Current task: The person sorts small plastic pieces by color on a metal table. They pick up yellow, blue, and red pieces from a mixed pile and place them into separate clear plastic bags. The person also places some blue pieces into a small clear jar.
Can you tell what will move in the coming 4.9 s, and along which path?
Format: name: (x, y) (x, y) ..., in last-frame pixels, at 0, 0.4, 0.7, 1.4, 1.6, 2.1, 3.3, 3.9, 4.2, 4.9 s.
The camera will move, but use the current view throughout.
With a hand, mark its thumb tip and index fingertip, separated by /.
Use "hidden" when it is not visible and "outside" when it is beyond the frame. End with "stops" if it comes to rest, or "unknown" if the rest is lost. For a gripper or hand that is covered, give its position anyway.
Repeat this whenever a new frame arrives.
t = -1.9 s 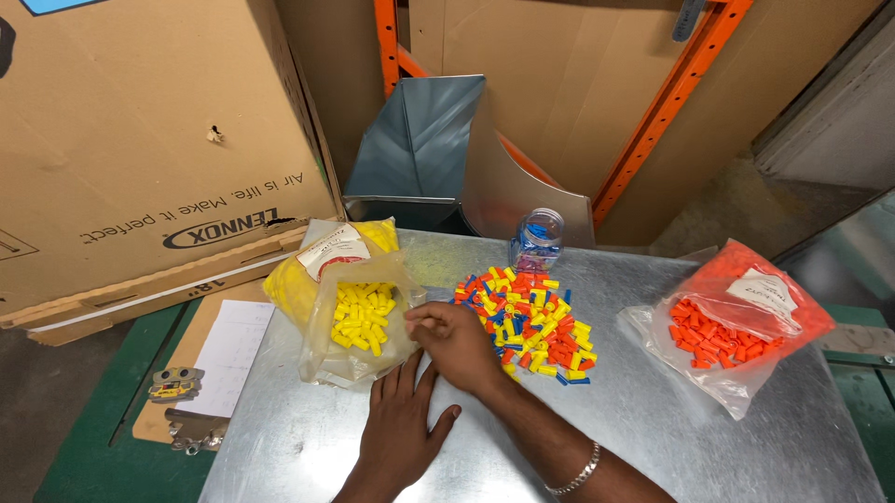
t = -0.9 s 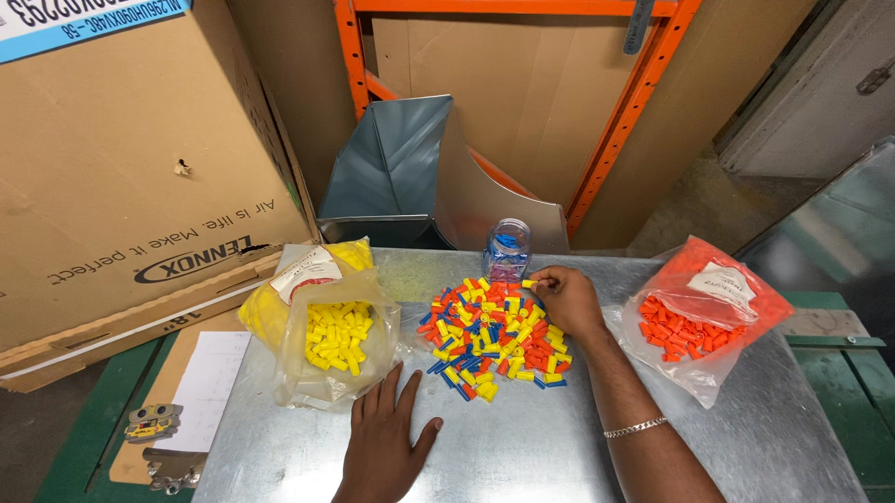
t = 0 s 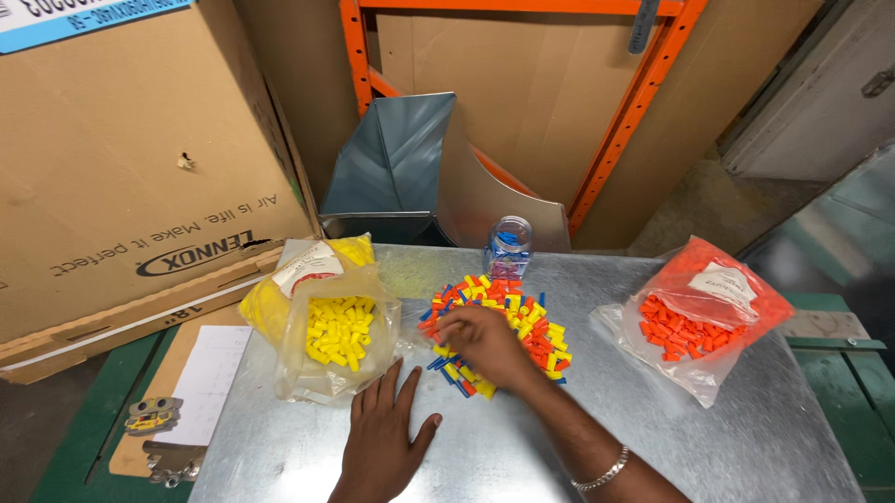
small yellow plastic piece: hidden hidden hidden hidden hidden hidden (537, 308) (535, 290) (391, 363) hidden
right hand: (443, 338)/(434, 330) (534, 296)/(543, 300) (539, 272)/(543, 274) (549, 237)/(536, 239) (569, 302)/(560, 308) (563, 316)/(559, 315) (550, 303)/(540, 294) (542, 299)/(539, 299) (405, 363)/(407, 363) (536, 298)/(523, 299)

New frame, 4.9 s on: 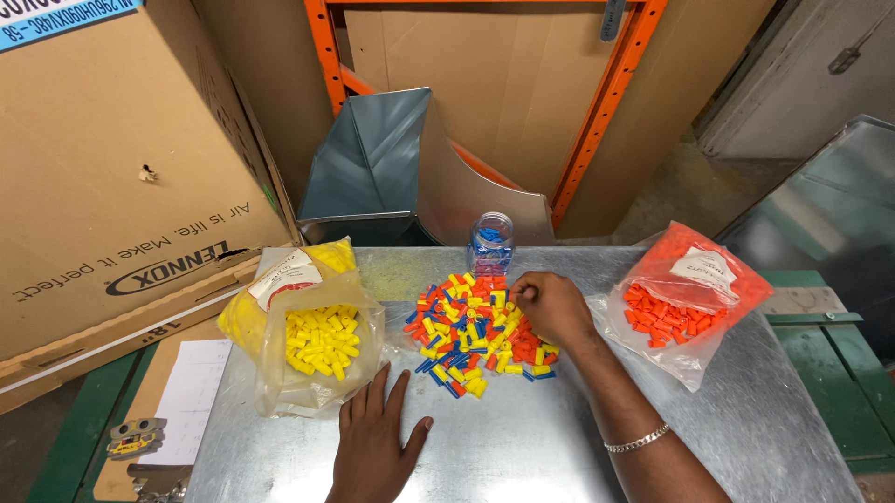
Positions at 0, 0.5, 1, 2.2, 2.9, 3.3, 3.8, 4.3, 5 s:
right hand: (523, 295)/(510, 296) (515, 297)/(506, 298) (513, 302)/(507, 299) (504, 293)/(494, 296) (440, 337)/(439, 343) (380, 340)/(376, 337) (508, 284)/(500, 288) (506, 302)/(501, 284) (364, 365)/(355, 341)

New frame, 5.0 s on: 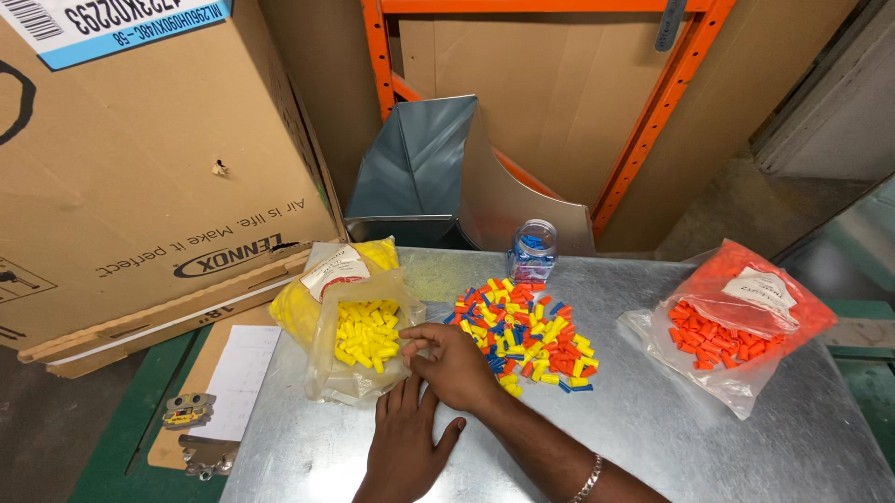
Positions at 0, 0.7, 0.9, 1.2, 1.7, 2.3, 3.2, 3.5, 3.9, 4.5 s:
small yellow plastic piece: hidden hidden (539, 310) (541, 310) (461, 349) hidden hidden hidden hidden hidden
small red plastic piece: hidden hidden hidden hidden hidden hidden (636, 332) (728, 354) hidden hidden
left hand: (461, 419)/(443, 383) (461, 415)/(442, 370) (461, 415)/(443, 369) (461, 415)/(441, 369) (462, 416)/(443, 371) (460, 416)/(442, 370) (461, 418)/(443, 369) (461, 416)/(444, 369) (463, 416)/(445, 378) (486, 312)/(483, 303)
right hand: (407, 358)/(398, 334) (551, 302)/(535, 299) (547, 310)/(533, 302) (547, 313)/(539, 304) (466, 360)/(460, 353) (515, 303)/(499, 299) (639, 342)/(631, 329) (712, 346)/(719, 331) (621, 383)/(616, 375) (622, 386)/(619, 380)

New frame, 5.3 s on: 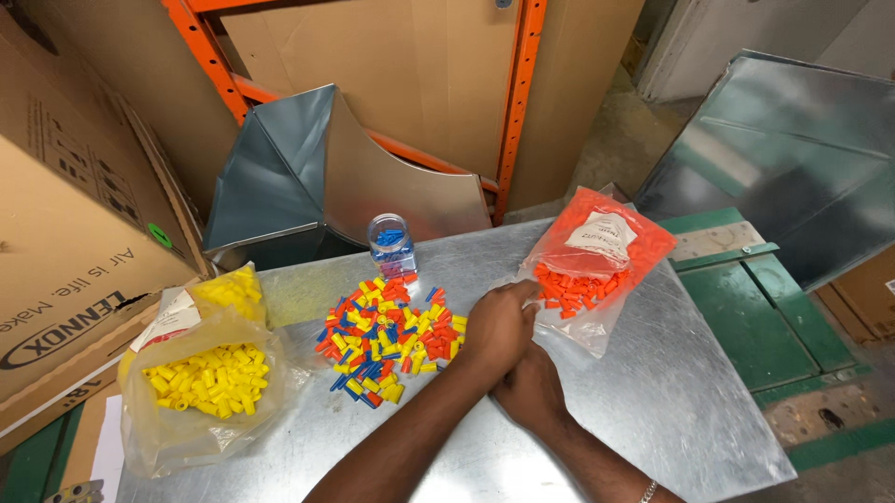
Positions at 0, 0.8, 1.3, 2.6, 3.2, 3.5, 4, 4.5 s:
clear plastic bag of red pieces: (590, 261) (591, 252) (638, 174) (581, 266) (590, 274) stops
left hand: (533, 308)/(540, 290) (331, 362)/(328, 351) (325, 366)/(319, 351) (369, 386)/(374, 370) (359, 310)/(360, 296) (365, 303)/(351, 284) (483, 314)/(479, 320) (492, 330)/(499, 314)
right hand: (498, 368)/(497, 358) (555, 315)/(557, 320) (681, 144)/(678, 147) (539, 336)/(540, 335) (505, 383)/(501, 382) stops

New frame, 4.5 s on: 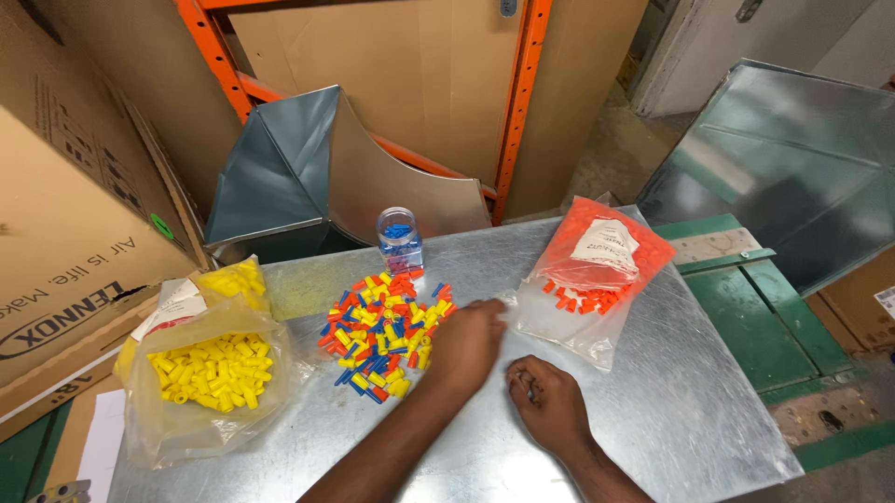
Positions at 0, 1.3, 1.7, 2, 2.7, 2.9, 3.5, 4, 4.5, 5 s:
left hand: (499, 326)/(506, 310) (525, 321)/(528, 315) (501, 317)/(506, 303) (387, 276)/(378, 260) (378, 276)/(375, 272) (372, 276)/(365, 263) (515, 321)/(517, 319) (469, 303)/(475, 307) (394, 283)/(380, 275) (400, 277)/(399, 277)

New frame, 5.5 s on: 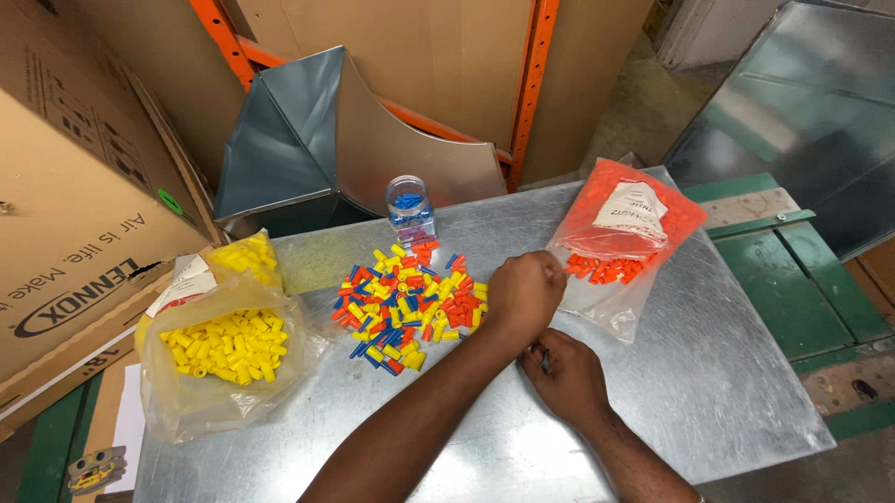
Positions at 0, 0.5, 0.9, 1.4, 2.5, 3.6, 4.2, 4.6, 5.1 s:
left hand: (548, 277)/(558, 283) (454, 267)/(459, 260) (450, 276)/(465, 248) (448, 269)/(456, 247) (457, 268)/(469, 265) (559, 306)/(558, 298) (452, 268)/(455, 253) (472, 288)/(476, 274) (521, 285)/(517, 278)

